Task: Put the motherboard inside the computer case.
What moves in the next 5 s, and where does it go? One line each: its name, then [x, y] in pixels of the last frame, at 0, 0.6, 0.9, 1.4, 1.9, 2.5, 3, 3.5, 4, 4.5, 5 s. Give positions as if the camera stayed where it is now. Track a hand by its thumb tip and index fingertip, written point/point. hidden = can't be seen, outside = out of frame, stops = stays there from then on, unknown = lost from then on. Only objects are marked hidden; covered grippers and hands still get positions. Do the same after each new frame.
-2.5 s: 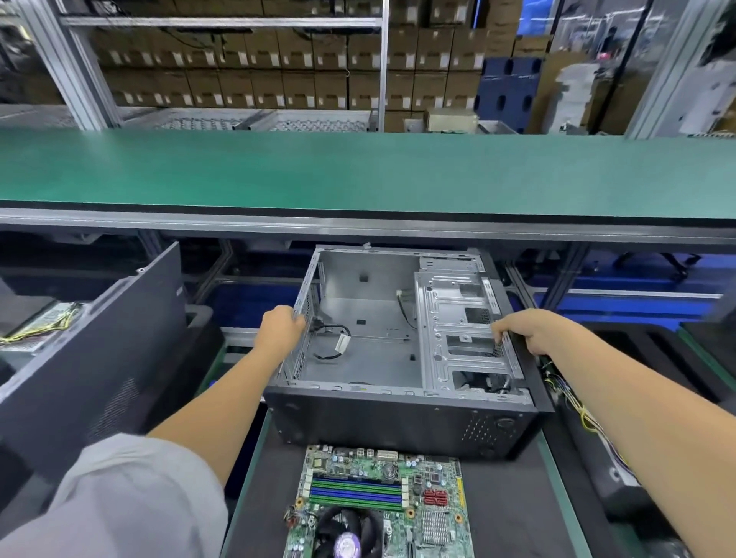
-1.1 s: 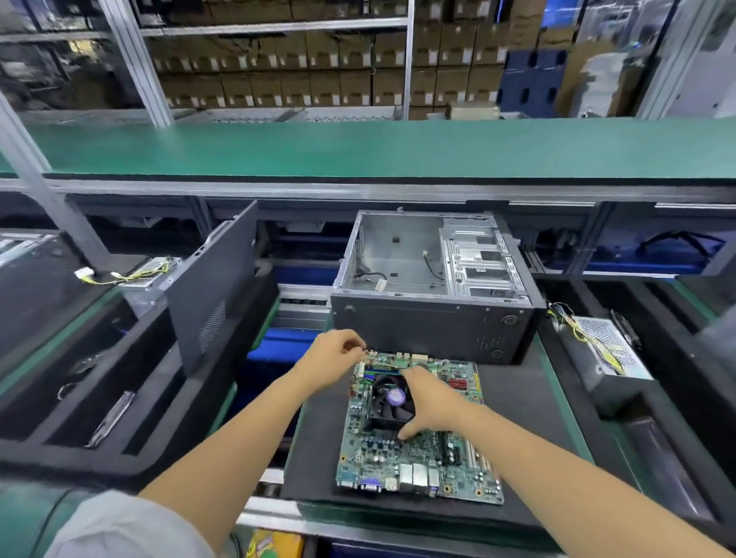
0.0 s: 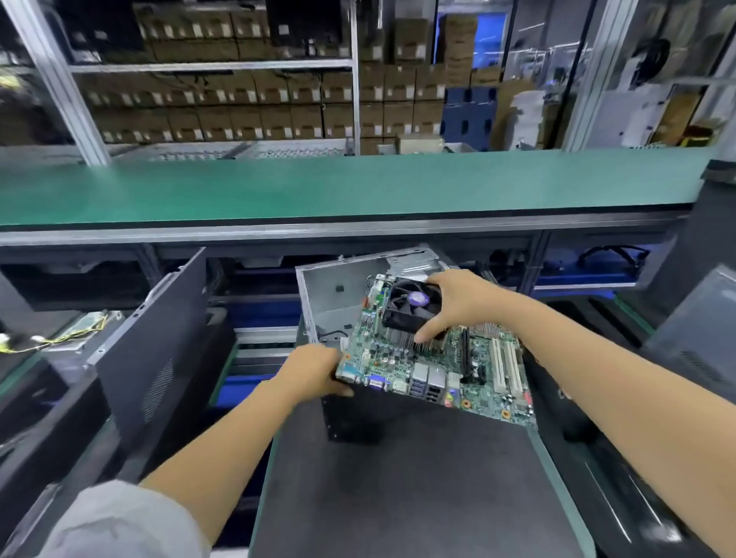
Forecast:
open metal computer case: [374, 328] [374, 341] [373, 344] [383, 384] [405, 389] [412, 380] [418, 381] [431, 382] stops
green motherboard with fan: [437, 351] [450, 358] [447, 359] [463, 340] [442, 333] [446, 311] [447, 323] [458, 313] [468, 307] [470, 319] [492, 359]
bundle of black cables with yellow connector: [468, 405] [468, 405] [468, 405] [468, 405] [468, 405] [468, 405] [468, 405] [468, 405] [483, 392] [413, 384] [393, 325]
left hand: [351, 385]/[334, 369] [331, 361]/[334, 338] [339, 365]/[327, 344] [384, 428]/[336, 413] [363, 415]/[330, 422] [459, 391]/[430, 387] [453, 443]/[457, 429] [478, 363]/[463, 366] [494, 370]/[493, 373] [431, 352]/[443, 358] [395, 327]/[383, 331]
right hand: [411, 340]/[424, 282] [422, 344]/[442, 297] [417, 343]/[438, 297] [431, 330]/[454, 282] [421, 319]/[445, 278] [431, 294]/[441, 242] [432, 307]/[442, 266] [444, 294]/[453, 253] [456, 285]/[465, 242] [456, 296]/[460, 255] [470, 333]/[455, 290]

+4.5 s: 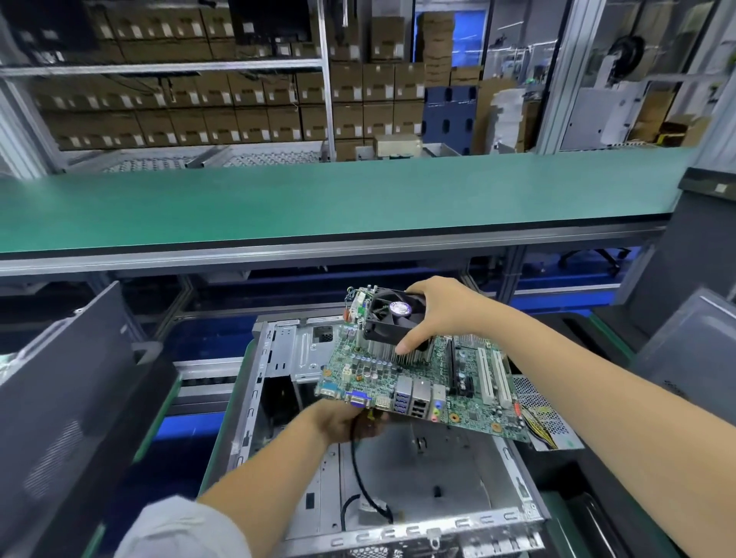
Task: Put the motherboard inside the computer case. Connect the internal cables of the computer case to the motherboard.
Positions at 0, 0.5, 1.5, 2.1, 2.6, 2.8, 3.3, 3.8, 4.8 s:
green motherboard with fan: [420, 365] [438, 423] [427, 485] [373, 475] [399, 460] [399, 455] [394, 438] [401, 462] [399, 473]
bundle of black cables with yellow connector: [357, 443] [330, 375] [335, 381] [322, 377] [324, 377] [320, 398] [340, 391] [340, 391] [368, 393]
short black cable with white tag: [359, 502] [359, 502] hidden hidden hidden hidden [367, 515] [344, 495] [357, 505]
left hand: [376, 405]/[387, 416] [332, 377]/[316, 385] [335, 368]/[320, 373] [321, 377]/[322, 371] [317, 370]/[320, 365] [305, 387]/[304, 375] [361, 508]/[356, 512] [361, 443]/[349, 496] [368, 431]/[346, 431]
right hand: [392, 349]/[406, 290] [401, 406]/[397, 337] [384, 461]/[384, 394] [334, 457]/[351, 418] [368, 448]/[374, 391] [367, 451]/[370, 388] [367, 432]/[373, 374] [378, 475]/[371, 414] [392, 493]/[375, 440]

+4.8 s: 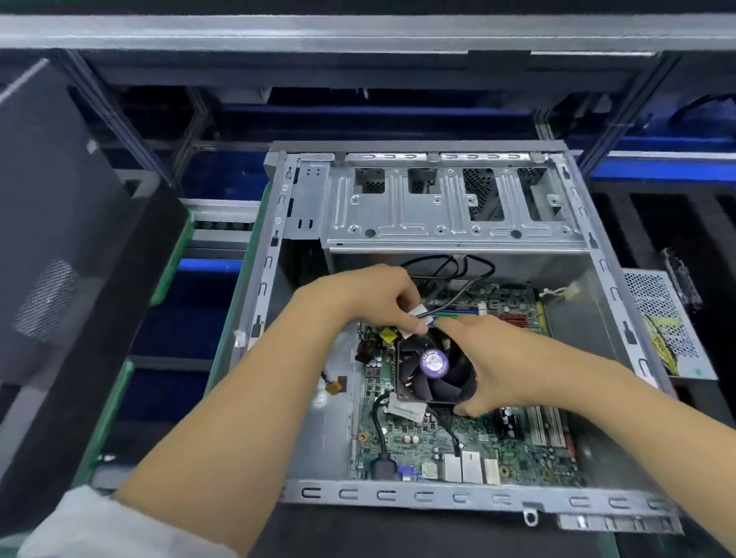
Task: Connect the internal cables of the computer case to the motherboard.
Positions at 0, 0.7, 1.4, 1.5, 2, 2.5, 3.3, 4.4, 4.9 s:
left hand: [426, 327]/[395, 324] [433, 324]/[396, 324] [392, 305]/[382, 281] [395, 308]/[381, 293] [392, 298]/[371, 289] [398, 304]/[374, 276] [397, 312]/[380, 271] [364, 327]/[355, 281] [352, 295]/[354, 285]
right hand: [451, 408]/[432, 337] [449, 415]/[422, 326] [453, 409]/[422, 326] [452, 407]/[424, 329] [448, 404]/[419, 333] [455, 402]/[430, 329] [452, 425]/[424, 331] [447, 413]/[437, 335] [450, 411]/[420, 331]

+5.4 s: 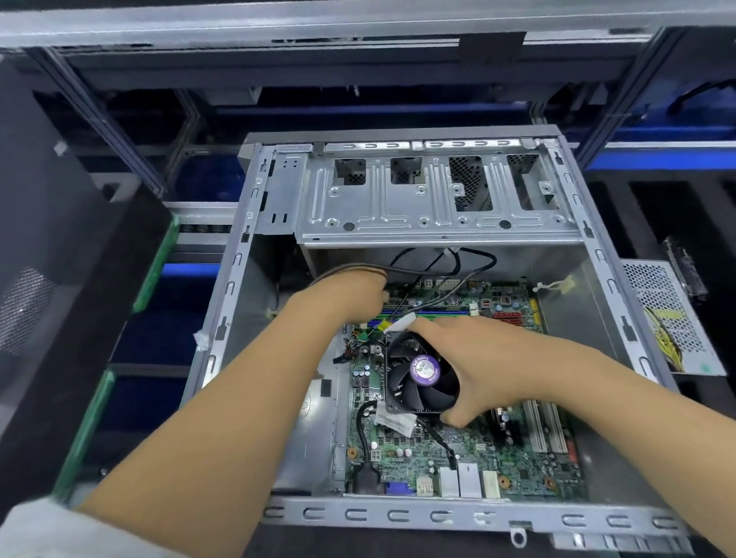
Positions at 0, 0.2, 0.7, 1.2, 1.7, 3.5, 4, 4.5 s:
short black cable with white tag: [392, 419] [392, 419] [392, 419] [392, 419] [392, 419] [355, 439] [358, 449] [361, 461]
left hand: [382, 278]/[370, 292] [398, 286]/[380, 286] [381, 318]/[378, 314] [379, 311]/[366, 312] [409, 302]/[373, 312] [395, 303]/[374, 294] [392, 301]/[358, 308] [394, 304]/[359, 306]
right hand: [438, 416]/[401, 321] [439, 416]/[409, 332] [437, 420]/[413, 346] [437, 422]/[412, 345] [443, 422]/[406, 338] [395, 431]/[389, 434] unknown

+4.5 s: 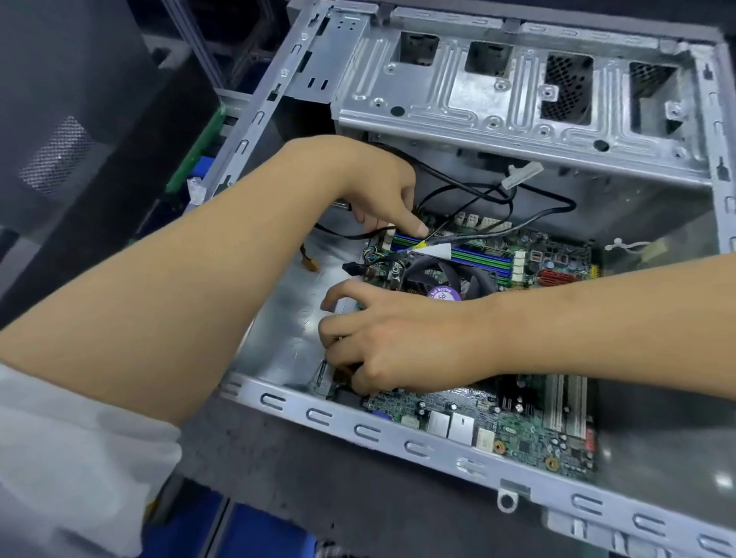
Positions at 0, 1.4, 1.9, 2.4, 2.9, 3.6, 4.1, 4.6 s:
short black cable with white tag: [345, 377] [342, 383] [345, 382] [348, 381] [344, 380] [347, 387] [350, 387] [359, 390]
left hand: [427, 231]/[387, 223] [422, 232]/[390, 223] [423, 237]/[392, 231] [423, 236]/[393, 231] [415, 241]/[391, 243] [403, 246]/[399, 226] [402, 252]/[397, 227] [397, 253]/[396, 225]
right hand: [367, 351]/[380, 369] [346, 363]/[371, 378] unknown

